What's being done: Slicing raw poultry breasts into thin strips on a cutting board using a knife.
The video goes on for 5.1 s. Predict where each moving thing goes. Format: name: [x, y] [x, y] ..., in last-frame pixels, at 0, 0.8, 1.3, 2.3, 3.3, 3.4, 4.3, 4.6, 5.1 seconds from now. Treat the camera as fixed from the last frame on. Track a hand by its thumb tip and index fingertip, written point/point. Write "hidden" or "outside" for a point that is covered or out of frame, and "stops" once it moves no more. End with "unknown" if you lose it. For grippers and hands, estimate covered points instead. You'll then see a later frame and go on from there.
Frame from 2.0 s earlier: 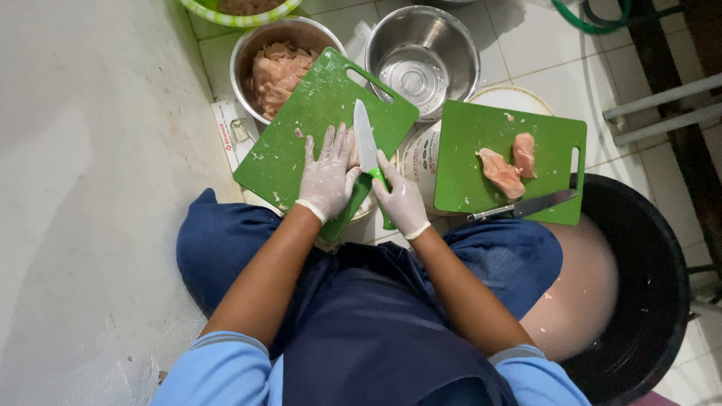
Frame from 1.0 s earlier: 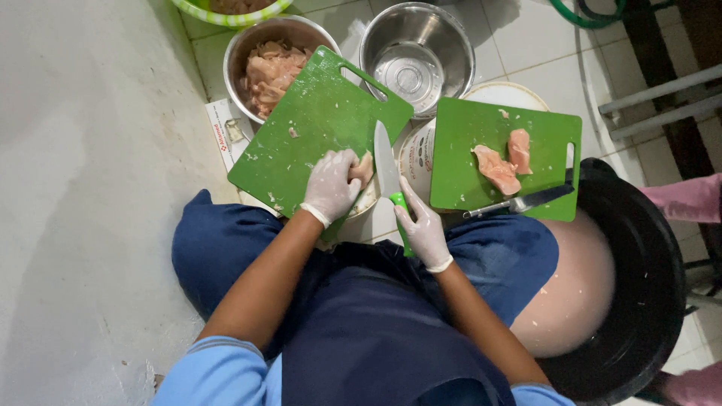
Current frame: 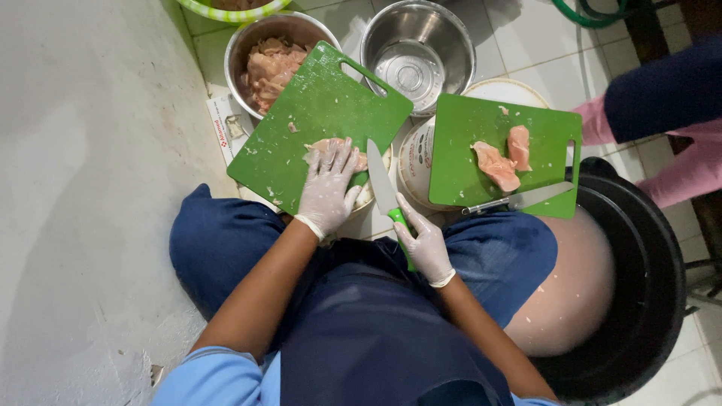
green-handled knife: [386, 200] [372, 183] [368, 184] [369, 199] [362, 187] [362, 191] [355, 186] [353, 189] [353, 193]
left hand: [361, 187]/[357, 153] [357, 190]/[357, 151] [360, 191]/[357, 154] [351, 181]/[343, 144] [353, 178]/[342, 141] stops
right hand: [393, 224]/[397, 194] [375, 209]/[379, 180] [375, 206]/[374, 178] [375, 227]/[376, 195] [372, 211]/[368, 179] [371, 214]/[367, 183] [366, 206]/[358, 174] [363, 207]/[353, 174] [364, 214]/[355, 183]

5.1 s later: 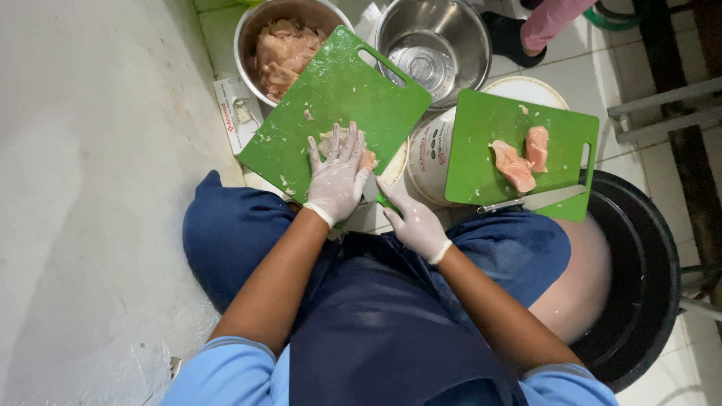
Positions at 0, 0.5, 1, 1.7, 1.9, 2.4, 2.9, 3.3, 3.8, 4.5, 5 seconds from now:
green-handled knife: [371, 188] [371, 180] [372, 180] [387, 187] [388, 186] [389, 187] [389, 172] [385, 187] [371, 185] [377, 194] [386, 201]
raw chicken breast piece: [350, 151] [355, 154] [356, 155] [360, 160] [359, 157] [344, 170] [345, 156] stops
left hand: [370, 167]/[362, 132] [348, 158]/[355, 132] [353, 150]/[346, 141] [350, 166]/[365, 149] [349, 169]/[353, 162] [323, 178]/[315, 175] [328, 148]/[323, 133] [334, 159]/[319, 141] [340, 170]/[321, 145] [329, 169]/[319, 146] [321, 167]/[315, 156]
right hand: [382, 210]/[374, 178] [387, 193]/[375, 165] [389, 194]/[375, 167] [411, 206]/[397, 183] [418, 208]/[401, 192] [424, 212]/[406, 188] [415, 204]/[408, 176] [409, 213]/[399, 184] [396, 218]/[385, 190] [412, 220]/[393, 199] [426, 226]/[402, 204]

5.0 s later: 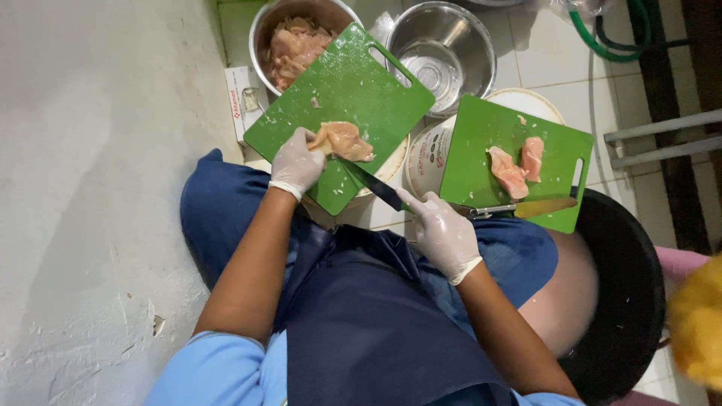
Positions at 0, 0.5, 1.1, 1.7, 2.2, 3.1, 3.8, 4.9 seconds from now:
green-handled knife: [381, 189] [356, 168] [321, 131] [361, 185] [395, 198] [420, 194] [587, 199] [556, 184]
raw chicken breast piece: [343, 141] [345, 141] [338, 138] [344, 141] [344, 141] [321, 81] hidden hidden
long raw chicken breast piece: [508, 173] [508, 173] [508, 173] [508, 173] [508, 173] [508, 173] [521, 174] [398, 122]
left hand: [321, 153]/[317, 143] [323, 137]/[318, 144] [318, 140]/[310, 146] [309, 117]/[305, 119] [281, 28]/[272, 12] [331, 87]/[328, 84] [502, 163]/[512, 159] [399, 123]/[394, 114]
right hand: [418, 217]/[396, 194] [380, 210]/[371, 173] [348, 173]/[334, 138] [385, 219]/[375, 193] [413, 234]/[413, 200] [431, 231]/[435, 197] [573, 228]/[593, 208] [545, 219]/[566, 196]

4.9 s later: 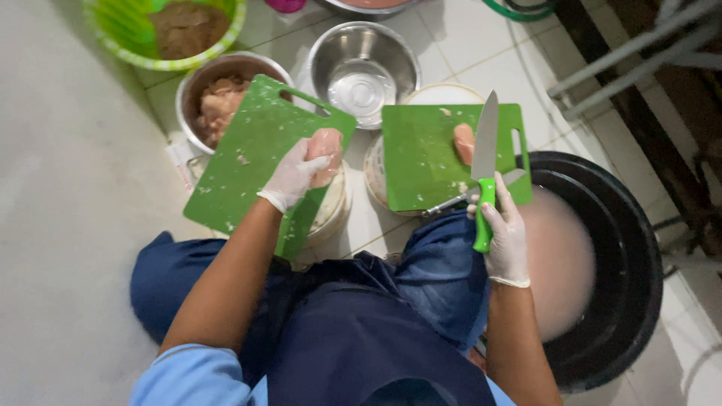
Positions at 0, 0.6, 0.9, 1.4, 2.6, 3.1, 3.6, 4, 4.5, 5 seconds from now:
green-handled knife: [485, 169] [361, 185] [346, 197] [352, 196] [340, 203] [317, 171] [317, 181] [314, 190] [308, 191] [304, 191]
long raw chicken breast piece: [324, 156] [277, 166] [289, 172] [284, 166] [291, 167] stops
left hand: [326, 156]/[321, 147] [281, 178]/[265, 164] [297, 184]/[276, 174] [279, 180]/[277, 171] [296, 168]/[294, 159] [296, 169]/[293, 161] [297, 167]/[291, 162] stops
right hand: [485, 206]/[499, 177] [373, 213]/[376, 183] [362, 222]/[361, 196] [367, 223]/[367, 197] [359, 227]/[355, 200] [335, 193]/[330, 169] [335, 204]/[329, 179] [331, 216]/[324, 187] [323, 218]/[317, 188] [318, 218]/[312, 186]

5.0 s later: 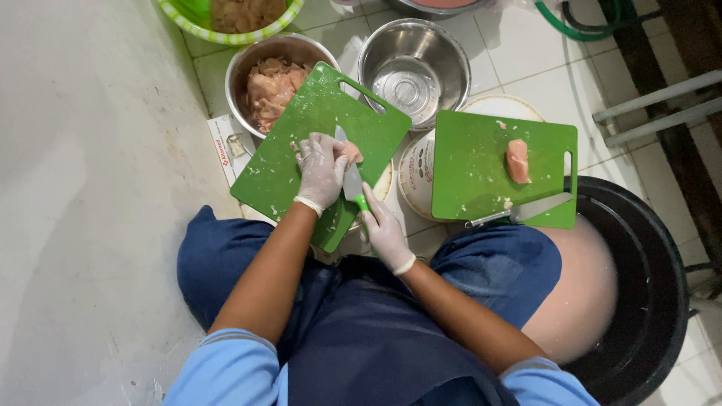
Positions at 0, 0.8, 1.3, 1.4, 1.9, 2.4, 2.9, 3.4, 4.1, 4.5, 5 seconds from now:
green-handled knife: [354, 186] [350, 178] [347, 170] [352, 183] [350, 187] [344, 188] [342, 190] [340, 176] [344, 182] [350, 192] [343, 171]
left hand: [346, 159]/[338, 151] [323, 138]/[302, 111] [323, 140]/[300, 111] [324, 140]/[301, 110] [326, 140]/[302, 111] [327, 141]/[301, 111] [326, 138]/[301, 111] [299, 135]/[275, 114] [318, 142]/[289, 114] [322, 141]/[295, 113] [323, 141]/[295, 113]
right hand: [364, 214]/[363, 182] [360, 205]/[358, 172] [359, 194]/[358, 165] [359, 213]/[359, 180] [359, 213]/[359, 179] [352, 215]/[354, 181] [351, 213]/[351, 182] [351, 198]/[350, 168] [354, 209]/[354, 176] [359, 219]/[359, 186] [353, 194]/[351, 165]

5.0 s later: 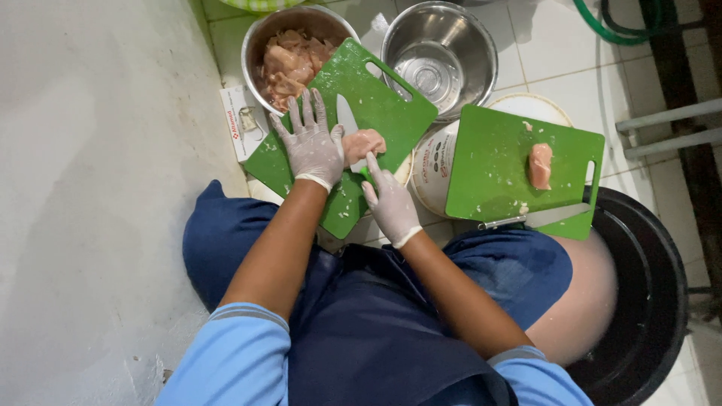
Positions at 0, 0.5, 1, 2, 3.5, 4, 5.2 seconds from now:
green-handled knife: [359, 159] [359, 169] [352, 171] [351, 200] [374, 203] [327, 185] [329, 202]
long raw chicken breast piece: [360, 145] [360, 144] [360, 147] [357, 151] [333, 164] stops
left hand: [341, 126]/[315, 93] [342, 126]/[313, 92] [342, 125]/[311, 92] [339, 125]/[309, 90] [289, 164]/[300, 149] [284, 174]/[290, 179] [277, 158]/[283, 170]
right hand: [366, 185]/[368, 154] [368, 197]/[369, 163] [363, 199]/[363, 165] [367, 231]/[361, 198] [389, 236]/[386, 203] [345, 219]/[331, 185] [355, 232]/[334, 201]

